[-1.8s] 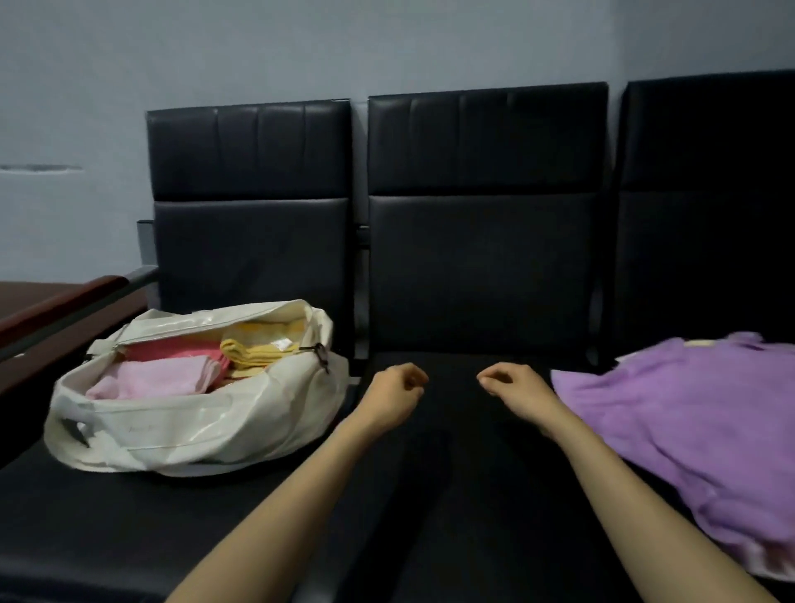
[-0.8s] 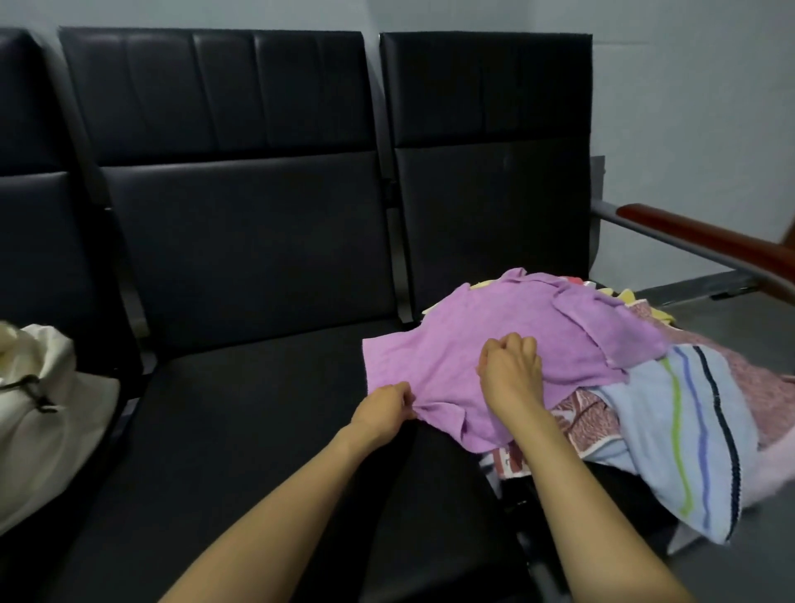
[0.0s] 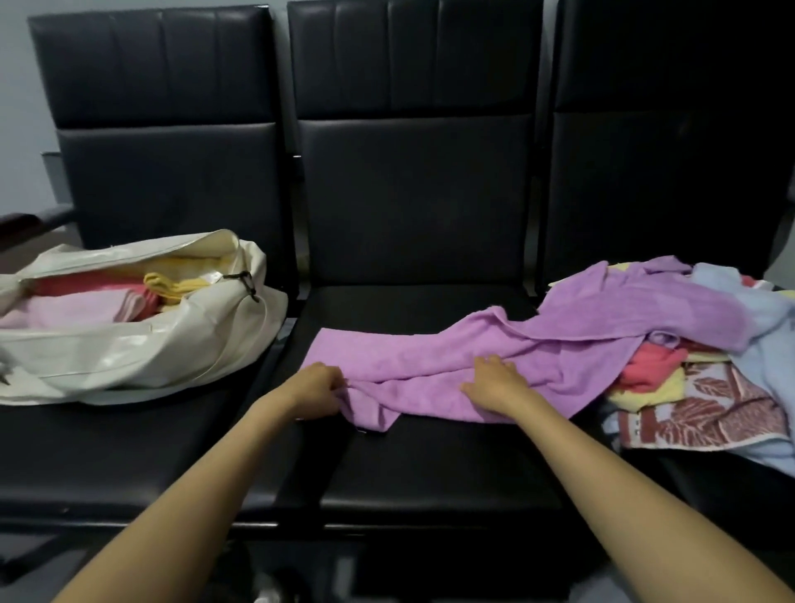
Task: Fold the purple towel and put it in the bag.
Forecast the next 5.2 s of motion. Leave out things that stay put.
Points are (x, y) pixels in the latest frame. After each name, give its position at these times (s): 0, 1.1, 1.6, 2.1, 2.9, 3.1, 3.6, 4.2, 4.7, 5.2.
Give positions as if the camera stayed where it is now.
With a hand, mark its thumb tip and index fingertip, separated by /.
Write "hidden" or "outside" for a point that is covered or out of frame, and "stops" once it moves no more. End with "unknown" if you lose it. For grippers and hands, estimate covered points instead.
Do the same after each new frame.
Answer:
purple towel: (491, 367) (400, 407) (400, 421) (395, 378) (416, 359) (422, 362) (423, 373) (417, 381) (424, 398) (421, 395)
left hand: (336, 405)/(337, 401) (320, 334)/(311, 331) (368, 360)/(361, 363) (337, 313)/(341, 312) (344, 400)/(338, 373) (347, 399)/(326, 383) (364, 432)/(351, 374) (371, 433)/(345, 374) (382, 389)/(353, 395) (332, 360)/(325, 368)
right hand: (465, 374)/(473, 355) (479, 331)/(487, 340) (497, 333)/(488, 341) (443, 293)/(445, 251) (484, 371)/(480, 350) (486, 361)/(486, 344) (463, 445)/(457, 411) (469, 448)/(468, 423) (453, 367)/(487, 399) (498, 381)/(510, 385)

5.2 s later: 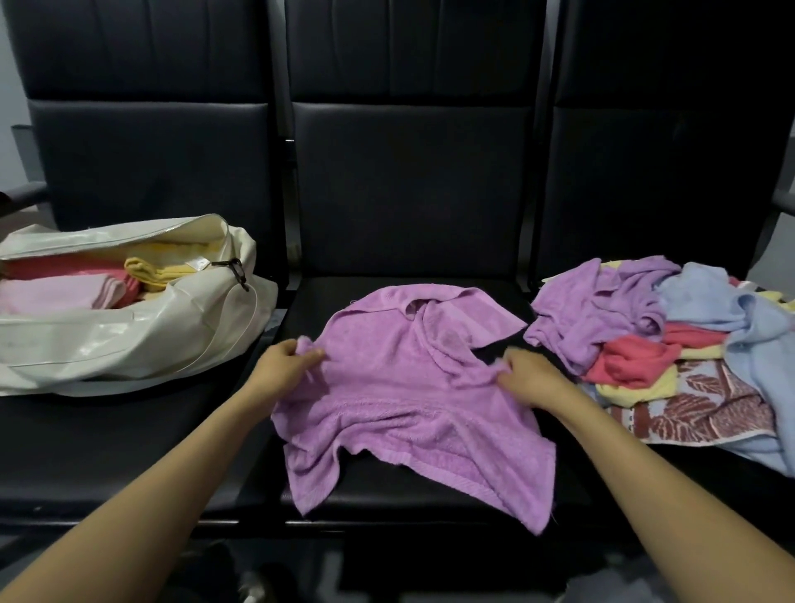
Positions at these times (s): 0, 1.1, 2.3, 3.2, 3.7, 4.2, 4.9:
purple towel: (412, 388) (427, 323) (442, 296) (432, 401) (436, 351) (445, 310) (423, 338)
left hand: (326, 351)/(319, 359) (244, 127)/(254, 94) (233, 103)/(241, 51) (269, 199)/(283, 177) (235, 177)/(252, 140) (128, 19)/outside (309, 208)/(305, 202)
right hand: (496, 375)/(508, 379) (649, 173)/(644, 140) (690, 115)/(707, 80) (646, 358)/(636, 360) (661, 172)/(688, 133) outside (541, 215)/(546, 203)

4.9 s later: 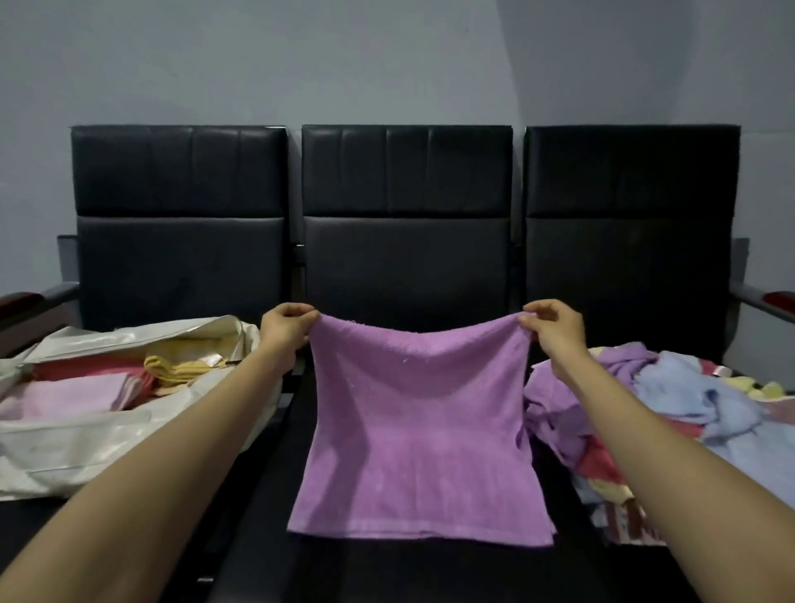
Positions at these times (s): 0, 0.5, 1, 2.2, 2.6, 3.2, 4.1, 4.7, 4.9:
purple towel: (420, 435) (420, 403) (427, 416) (412, 467) (414, 478) (405, 467) (467, 464) (453, 462) (453, 462)
left hand: (318, 317)/(315, 312) (296, 307)/(297, 290) (179, 165)/(177, 158) (300, 487)/(293, 486) (308, 491)/(290, 500) (327, 449)/(320, 437) (461, 436)/(453, 419) (400, 447)/(385, 440) (407, 449)/(397, 459)
right hand: (520, 320)/(522, 311) (548, 288)/(552, 280) (692, 162)/(730, 140) (523, 459)/(524, 446) (518, 494)/(523, 494) (426, 493)/(412, 460) (495, 422)/(490, 429) (504, 453)/(510, 431) (495, 454)/(504, 453)

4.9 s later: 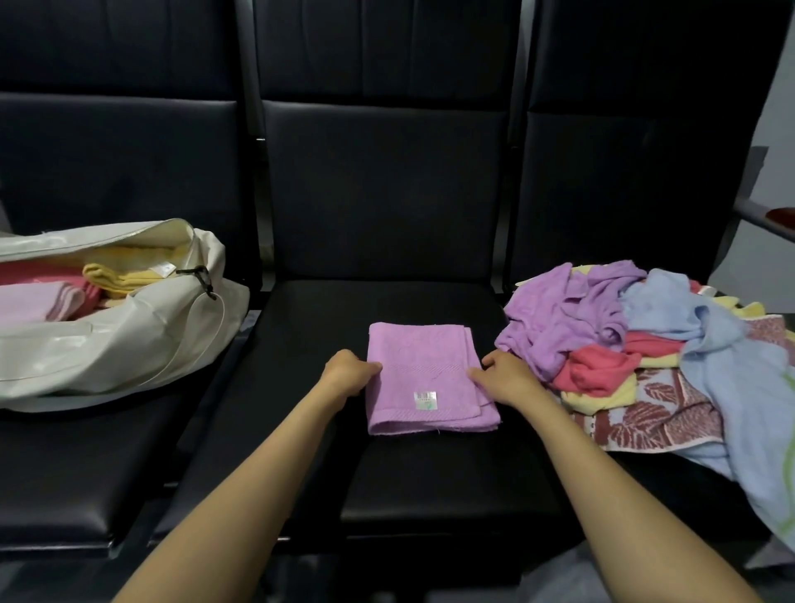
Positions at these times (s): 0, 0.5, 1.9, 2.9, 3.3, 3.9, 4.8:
purple towel: (427, 377) (425, 375) (353, 343) (104, 258) (130, 267) (137, 276) (130, 278)
left hand: (380, 363)/(370, 374) (391, 354)/(376, 356) (323, 339)/(298, 330) (62, 268)/(51, 249) (106, 279)/(97, 275) (107, 284)/(122, 272) (471, 344)/(479, 331)
right hand: (471, 369)/(481, 368) (451, 356)/(468, 352) (395, 327)/(409, 308) (164, 271)/(164, 253) (160, 272)/(183, 263) (185, 266)/(177, 264) (557, 346)/(556, 337)

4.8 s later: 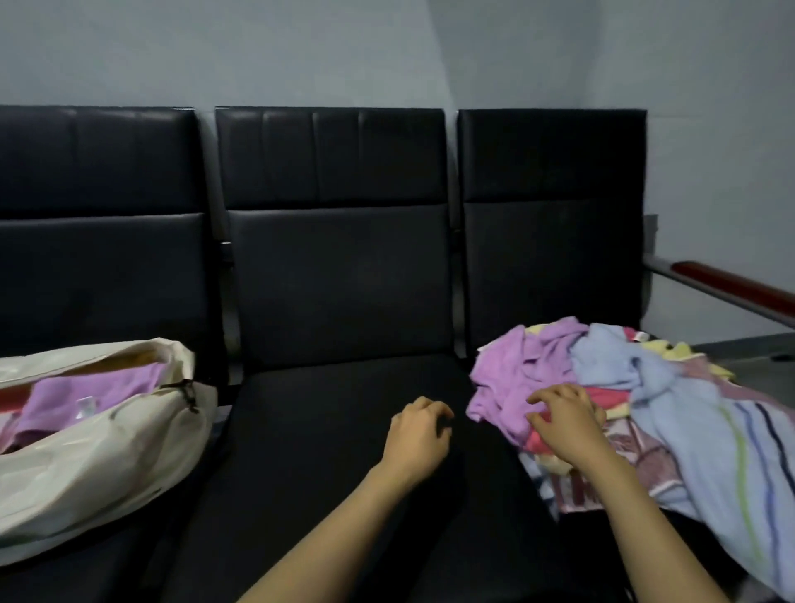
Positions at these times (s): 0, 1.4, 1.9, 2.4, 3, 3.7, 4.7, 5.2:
purple towel: (522, 369) (371, 479) (343, 504) (361, 498) (347, 515) (342, 486) (394, 463) (336, 461)
left hand: (448, 422)/(453, 408) (330, 459)/(309, 489) (322, 518)/(320, 498) (307, 514)/(322, 473) (271, 476)/(285, 452) (312, 487)/(327, 474) (347, 475)/(341, 471) (350, 537)/(328, 516)
right hand: (526, 412)/(524, 402) (418, 488)/(417, 486) (355, 520)/(352, 459) (443, 420)/(430, 425) (433, 529)/(426, 508) (368, 464)/(377, 463) (366, 526)/(377, 513) (393, 476)/(395, 437)

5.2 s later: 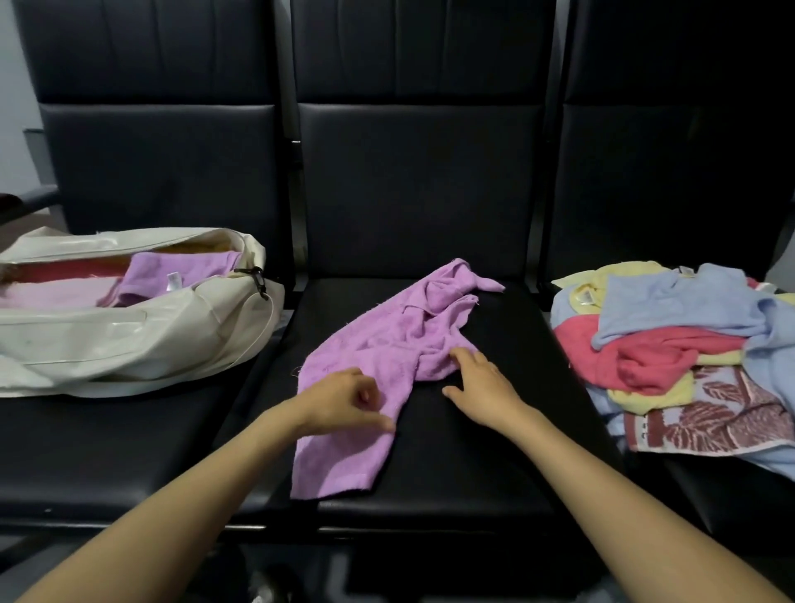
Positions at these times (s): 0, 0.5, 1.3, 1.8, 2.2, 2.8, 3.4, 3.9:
purple towel: (388, 361) (401, 333) (445, 367) (426, 358) (438, 369) (437, 392) (446, 397) (436, 407)
left hand: (396, 429)/(376, 408) (326, 337)/(319, 346) (384, 397)/(369, 395) (371, 336)/(361, 336) (387, 370)/(367, 409) (372, 384)/(364, 372) (388, 395)/(394, 355) (359, 419)/(324, 407)
right hand: (443, 384)/(449, 350) (455, 329)/(437, 321) (488, 390)/(505, 384) (440, 410)/(441, 395) (518, 358)/(514, 366) (486, 417)/(488, 411) (479, 375)/(489, 364) (544, 392)/(543, 377)

